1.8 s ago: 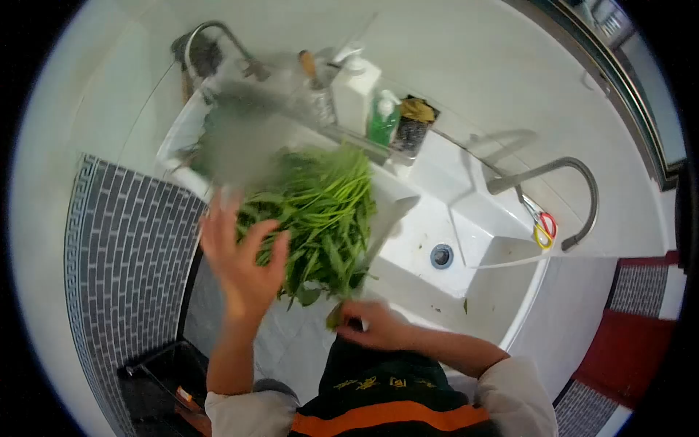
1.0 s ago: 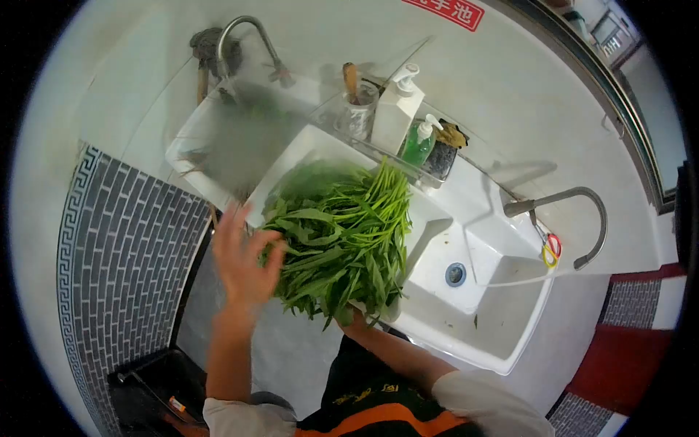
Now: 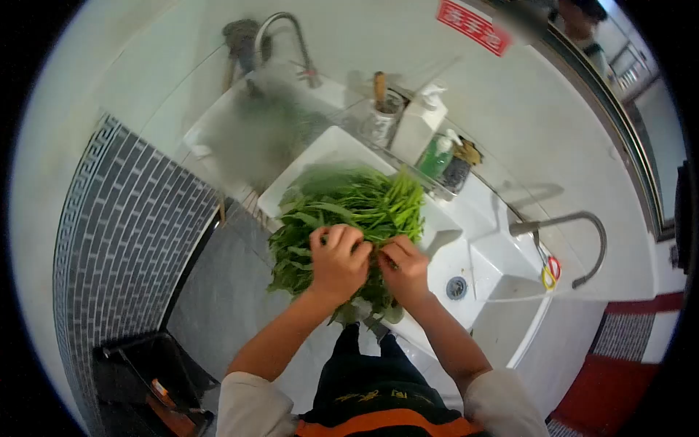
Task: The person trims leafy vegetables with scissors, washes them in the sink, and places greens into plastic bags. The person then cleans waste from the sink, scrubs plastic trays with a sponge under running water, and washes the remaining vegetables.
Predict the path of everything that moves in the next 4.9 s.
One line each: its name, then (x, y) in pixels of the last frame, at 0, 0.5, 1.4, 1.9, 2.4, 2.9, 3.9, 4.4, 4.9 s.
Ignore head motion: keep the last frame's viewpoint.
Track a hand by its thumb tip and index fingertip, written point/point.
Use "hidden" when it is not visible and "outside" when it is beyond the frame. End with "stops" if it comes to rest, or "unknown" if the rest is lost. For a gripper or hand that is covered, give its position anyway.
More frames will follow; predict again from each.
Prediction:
bunch of long-stemmed leafy greens: (347, 232) (347, 232) (471, 282) (472, 302) stops
white plastic tray: (352, 219) (352, 219) (352, 219) (352, 219) (352, 219) (352, 219) (439, 278) (481, 277) (513, 276)
left hand: (362, 249)/(365, 247) (330, 156)/(330, 158) (466, 253)/(459, 243) (426, 315)/(427, 313) (339, 322)/(341, 320) (332, 292)/(330, 290) (385, 325)/(388, 306) unknown
right hand: (382, 255)/(386, 253) (430, 244)/(432, 245) (514, 249)/(507, 248) (433, 321)/(434, 312) (346, 327)/(346, 321) (432, 235)/(440, 214) (514, 299)/(516, 292) unknown

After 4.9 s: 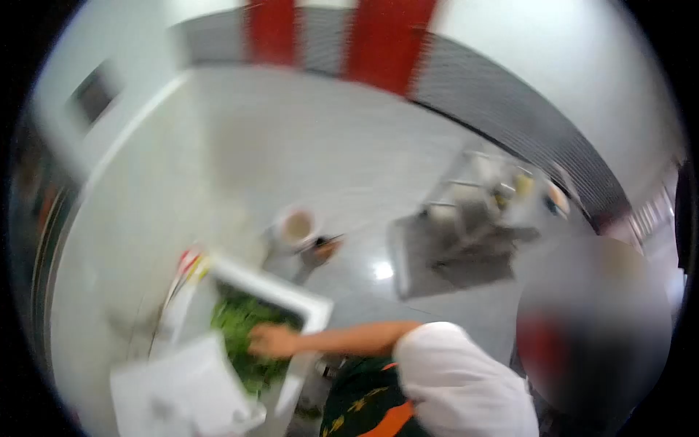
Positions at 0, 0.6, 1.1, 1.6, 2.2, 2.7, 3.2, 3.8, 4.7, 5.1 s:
white plastic tray: (183, 393) (250, 373) (243, 375) (241, 379) (251, 384) (251, 374) (253, 374) (250, 372) stops
yellow-brown scouring sponge: hidden hidden hidden (134, 400) (177, 357) (231, 391) (222, 365) (234, 408) (222, 354) (246, 376)
left hand: (200, 431)/(196, 432) (227, 420)/(228, 411) (266, 412)/(259, 415) (268, 412)/(260, 411) (267, 416)/(262, 413) (262, 421)/(259, 417) (267, 420)/(261, 417) (265, 418)/(257, 417) (265, 417)/(252, 414) (240, 414)/(243, 415)
right hand: (249, 349)/(249, 332) (265, 341)/(258, 334) (267, 358)/(282, 355) (142, 401)/(134, 398) (175, 351)/(180, 352) (238, 393)/(226, 392) (229, 369)/(221, 368) (248, 423)/(241, 426) (228, 364)/(220, 359) (269, 388)/(257, 388)

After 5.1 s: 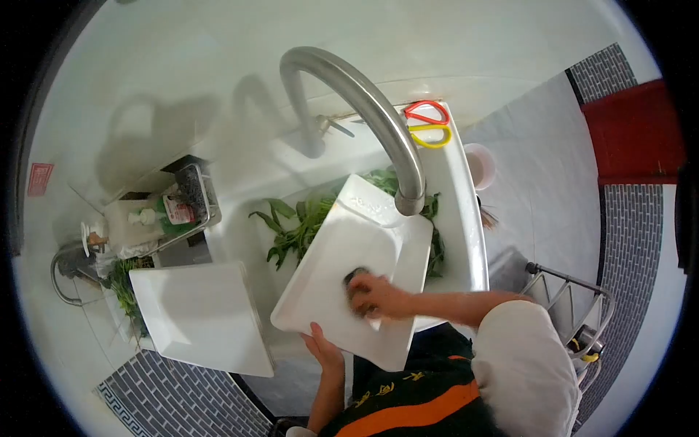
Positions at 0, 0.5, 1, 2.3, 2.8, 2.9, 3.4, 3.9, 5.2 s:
yellow-brown scouring sponge: (358, 284) (332, 228) (315, 272) (343, 307) (402, 214) (388, 217) (324, 259) (308, 275) (395, 209)
left hand: (315, 323)/(304, 313) (326, 330)/(300, 312) (332, 330)/(305, 313) (301, 329)/(306, 309) (308, 324)/(309, 307) stops
right hand: (369, 318)/(359, 307) (318, 246)/(313, 233) (305, 310)/(294, 290) (350, 342)/(344, 336) (395, 240)/(389, 232) (367, 235)/(366, 226) (311, 287)/(315, 282) (298, 284)/(301, 277) (387, 228)/(389, 221)

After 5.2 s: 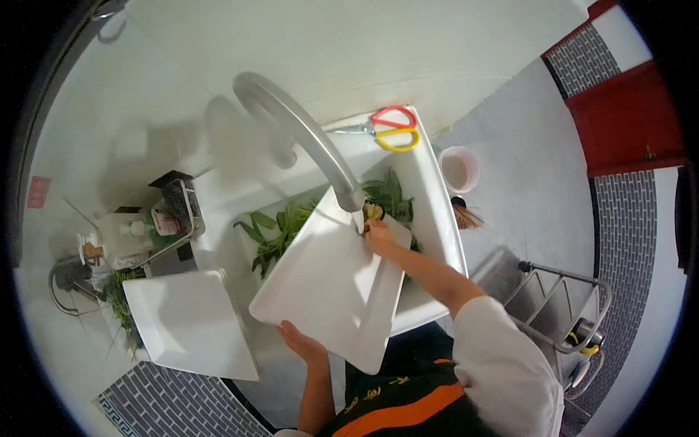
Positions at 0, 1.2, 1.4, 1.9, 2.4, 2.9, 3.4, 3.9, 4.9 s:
bunch of long-stemmed leafy greens: (306, 224) (306, 224) (306, 224) (306, 224) (306, 224) (306, 224) (306, 224) (306, 224) (338, 237)
white plastic tray: (333, 279) (332, 281) (331, 288) (327, 299) (327, 289) (257, 319) (203, 360) (189, 337) (188, 325)
yellow-brown scouring sponge: (372, 214) (340, 233) (327, 241) hidden hidden hidden hidden hidden hidden
left hand: (283, 323)/(282, 312) (294, 318)/(283, 312) (299, 316)/(287, 310) (305, 330)/(290, 316) (310, 360)/(287, 342) outside (253, 405)/(243, 397) (232, 362)/(246, 348) (315, 232)/(314, 243)
right hand: (365, 233)/(367, 227) (354, 209)/(343, 215) (326, 212)/(323, 216) (159, 267)/(151, 235) (395, 285)/(386, 281) (293, 324)/(280, 323) (210, 323)/(214, 316) (359, 220)/(351, 224) (329, 240)/(329, 212)

